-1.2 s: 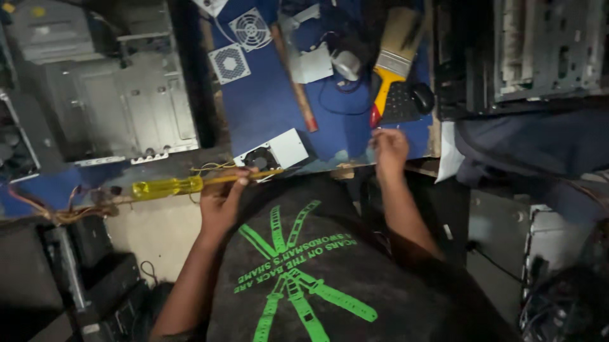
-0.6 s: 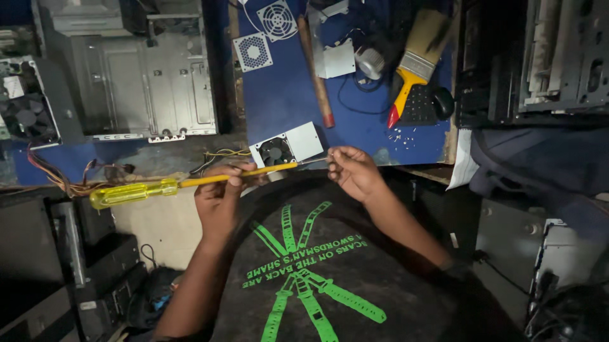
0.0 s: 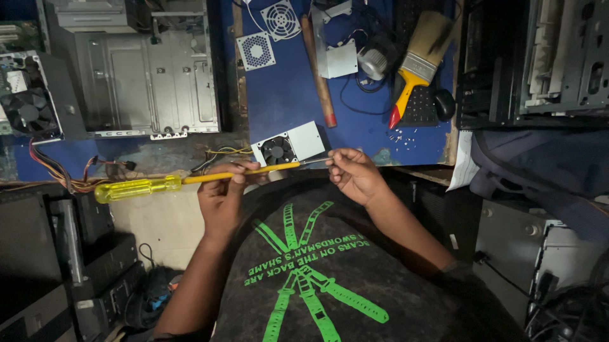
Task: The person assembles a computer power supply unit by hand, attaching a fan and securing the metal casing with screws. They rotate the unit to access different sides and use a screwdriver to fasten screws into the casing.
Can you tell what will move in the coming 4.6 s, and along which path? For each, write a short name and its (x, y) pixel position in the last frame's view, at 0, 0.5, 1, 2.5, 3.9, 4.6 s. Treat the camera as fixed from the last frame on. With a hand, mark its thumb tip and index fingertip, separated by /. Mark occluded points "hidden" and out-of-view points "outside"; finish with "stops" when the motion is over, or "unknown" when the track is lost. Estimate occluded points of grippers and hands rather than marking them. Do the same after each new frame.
long yellow screwdriver: (205, 178) (216, 193) (225, 181) (308, 122) (337, 131) (343, 127)
small silver screw: (329, 159) (328, 154) (318, 147) hidden hidden hidden
left hand: (241, 176)/(242, 170) (262, 182)/(260, 179) (267, 171)/(268, 166) (310, 140)/(315, 129) (326, 139)/(338, 129) (331, 135)/(336, 120)
right hand: (339, 155)/(333, 155) (335, 152)/(329, 147) (340, 132)/(344, 117) (307, 137)/(301, 112) (338, 146)/(335, 123) (325, 134)/(350, 118)

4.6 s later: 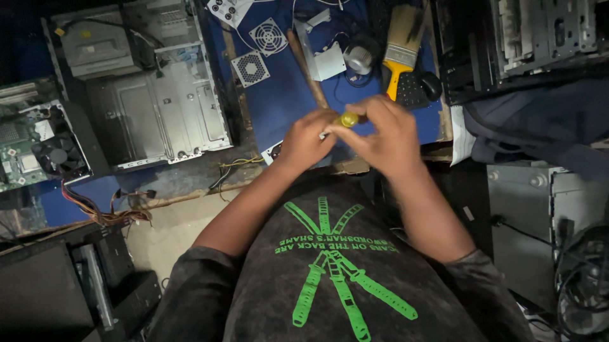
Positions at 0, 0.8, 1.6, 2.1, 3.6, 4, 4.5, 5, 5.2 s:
long yellow screwdriver: (346, 122) (333, 134) (334, 140) (341, 142) (287, 117) (287, 117) (273, 114) (252, 123) (239, 127)
left hand: (336, 133)/(338, 117) (303, 154)/(298, 120) (312, 174)/(294, 131) (323, 160)/(312, 120) (280, 176)/(271, 138) (280, 174)/(271, 135) (272, 170)/(258, 138) (246, 163)/(242, 157) (240, 169)/(236, 161)
right hand: (333, 128)/(353, 110) (327, 136)/(346, 143) (327, 128)/(343, 145) (343, 124)/(359, 148) (312, 149)/(315, 127) (309, 136)/(321, 138) (331, 128)/(332, 129) (426, 108)/(430, 102) (427, 103)/(429, 96)

